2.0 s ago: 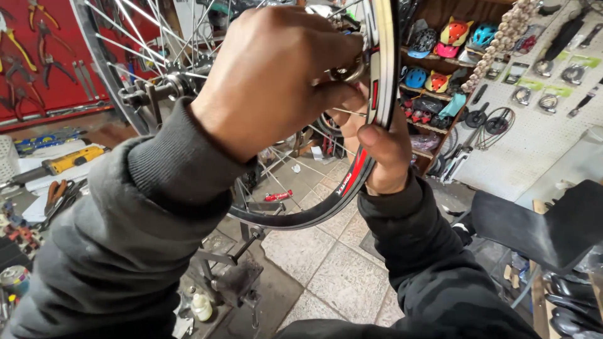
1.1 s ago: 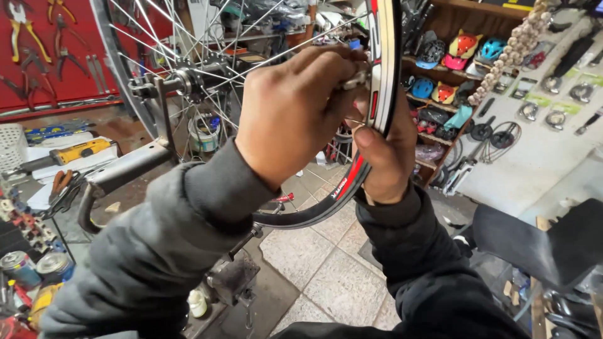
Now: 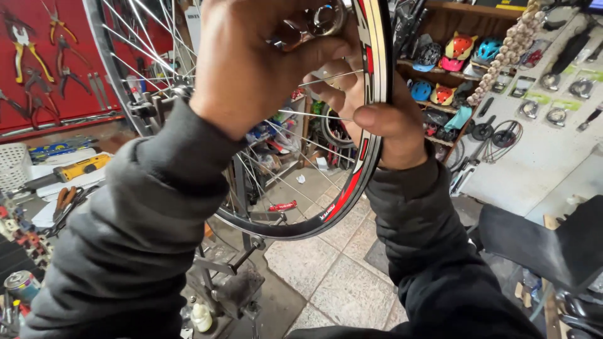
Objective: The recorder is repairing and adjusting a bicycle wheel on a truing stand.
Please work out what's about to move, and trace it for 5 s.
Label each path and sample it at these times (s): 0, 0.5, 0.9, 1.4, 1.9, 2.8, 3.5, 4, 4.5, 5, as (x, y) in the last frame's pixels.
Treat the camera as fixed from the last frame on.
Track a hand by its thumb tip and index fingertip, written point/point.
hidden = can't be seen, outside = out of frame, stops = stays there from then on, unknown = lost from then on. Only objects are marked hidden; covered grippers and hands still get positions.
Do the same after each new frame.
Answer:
bicycle wheel with black, red and white rim: (240, 94) (247, 96) (248, 104) (231, 111) (297, 150) (312, 170) (312, 176) (242, 190) (270, 203) (270, 203)
round metal spoke wrench: (322, 21) (341, 35) (341, 57) (320, 99) (349, 107) (297, 251) outside hidden hidden hidden
left hand: (335, 47)/(324, 10) (343, 54)/(351, 28) (325, 65)/(329, 48) (314, 84)/(317, 78) (318, 141)/(322, 116) (301, 273)/(290, 251) outside outside outside outside
right hand: (362, 119)/(347, 57) (365, 140)/(369, 51) (358, 143)/(367, 45) (328, 116)/(327, 64) (313, 140)/(338, 107) (336, 241)/(321, 228) (355, 207)/(300, 231) (256, 265)/(233, 265) (309, 290)/(302, 285) (280, 306)/(274, 296)

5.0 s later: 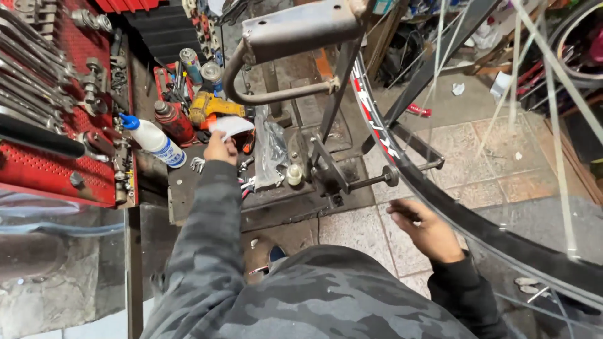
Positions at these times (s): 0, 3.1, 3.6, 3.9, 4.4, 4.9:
bicycle wheel with black, red and white rim: (490, 127) (490, 127) (584, 194) (484, 152) outside outside
small white paper pad: (231, 126) (417, 196) stops
left hand: (223, 131)/(225, 133) (285, 209)/(283, 208) (298, 193)/(294, 189) (315, 197)/(312, 192) (407, 247)/(404, 236) (409, 241)/(404, 232)

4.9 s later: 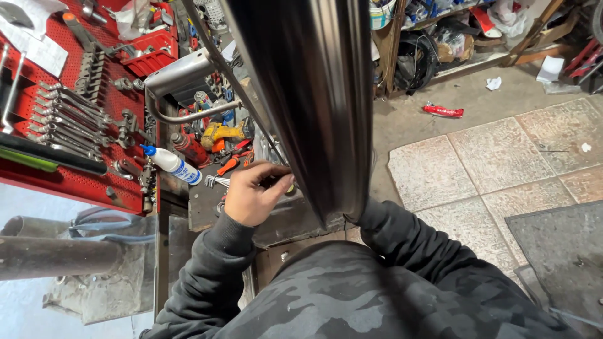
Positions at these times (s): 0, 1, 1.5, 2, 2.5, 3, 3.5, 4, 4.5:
left hand: (290, 179)/(288, 173) (310, 163)/(315, 156) (315, 192)/(310, 189) (295, 170)/(294, 165) (299, 186)/(302, 173) (299, 182)/(299, 172) (299, 183)/(299, 172) (296, 189)/(294, 177) (297, 187)/(297, 174)
right hand: (316, 193)/(312, 174) (331, 208)/(328, 200) (332, 203)/(325, 190) (313, 185)/(307, 183) (312, 189)/(304, 179) (305, 191)/(302, 189) (309, 186)/(302, 179) (306, 186)/(300, 174) (309, 178)/(313, 184)

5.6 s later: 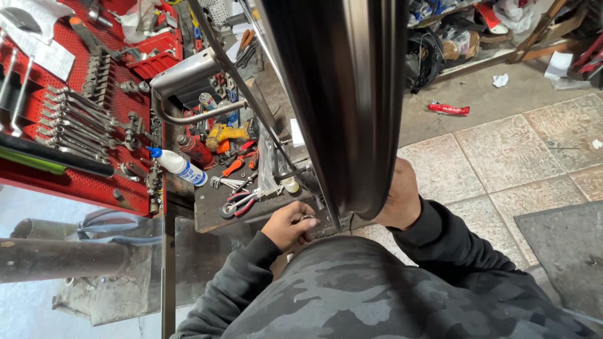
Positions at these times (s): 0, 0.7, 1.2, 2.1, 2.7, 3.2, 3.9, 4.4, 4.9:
bicycle wheel with black, red and white rim: (339, 104) (332, 108) (351, 100) (332, 100) (376, 82) (374, 76) outside outside outside
round metal spoke wrench: (307, 218) (317, 230) (313, 229) (308, 237) (311, 247) (303, 236) outside hidden hidden
left hand: (313, 222)/(313, 216) (328, 236)/(314, 232) (326, 234)/(311, 231) (320, 244)/(304, 241) (323, 251)/(313, 253) (297, 241)/(305, 235) unknown
right hand: (355, 184)/(350, 169) (349, 188)/(350, 177) (340, 173)/(336, 148) (359, 117)/(306, 126) (293, 116)/(289, 107) (314, 122)/(314, 95) (359, 21)/outside outside outside

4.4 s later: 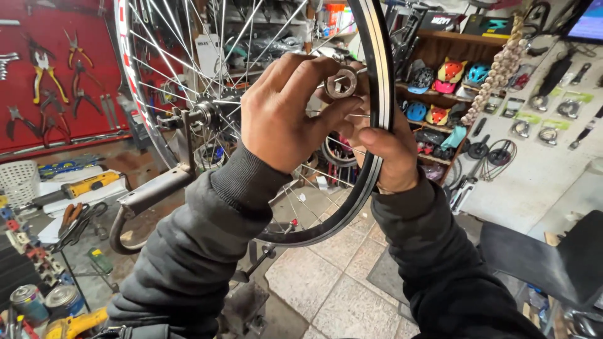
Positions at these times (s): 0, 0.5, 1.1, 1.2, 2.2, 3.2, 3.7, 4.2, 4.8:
bicycle wheel with black, red and white rim: (253, 108) (248, 103) (248, 100) (249, 99) (251, 102) (334, 121) (341, 141) (322, 146) (281, 148)
round metal spoke wrench: (340, 84) (334, 76) (332, 68) (332, 67) (338, 75) (354, 91) (332, 105) (328, 114) (322, 126)
left hand: (356, 98)/(338, 65) (340, 95)/(331, 72) (335, 95)/(339, 64) (333, 94)/(338, 64) (339, 98)/(343, 68) (354, 106)/(354, 80) (331, 117)/(335, 91) (322, 84)/(317, 109) (305, 111)/(320, 98)
right hand: (369, 133)/(352, 74) (361, 128)/(346, 70) (361, 123)/(344, 67) (364, 123)/(344, 65) (368, 130)/(352, 70) (362, 153)/(366, 92) (354, 175)/(367, 101) (346, 158)/(350, 100) (310, 141)/(314, 101)

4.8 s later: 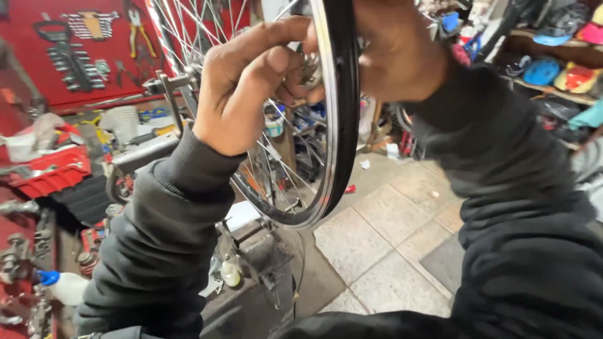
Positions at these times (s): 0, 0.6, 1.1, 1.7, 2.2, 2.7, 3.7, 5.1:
bicycle wheel with black, red and white rim: (264, 99) (309, 117) (309, 163) (263, 192) (227, 195) (268, 179) (293, 167) (309, 109)
round metal spoke wrench: (309, 72) (293, 58) (193, 188) (193, 277) (178, 282) (193, 267) (242, 220) (306, 53)
left hand: (280, 52)/(310, 34) (295, 83)/(278, 81) (199, 201)/(187, 197) (195, 282)/(190, 279) (199, 283)/(175, 267) (205, 275)/(184, 249) (252, 235)/(241, 222) (312, 67)/(329, 38)
right hand: (307, 90)/(308, 39) (359, 113)/(321, 116) (323, 215)/(310, 213) (284, 212)/(268, 201) (268, 216)/(271, 208) (325, 221)/(322, 217) (310, 231)/(289, 220) (335, 139)/(365, 41)

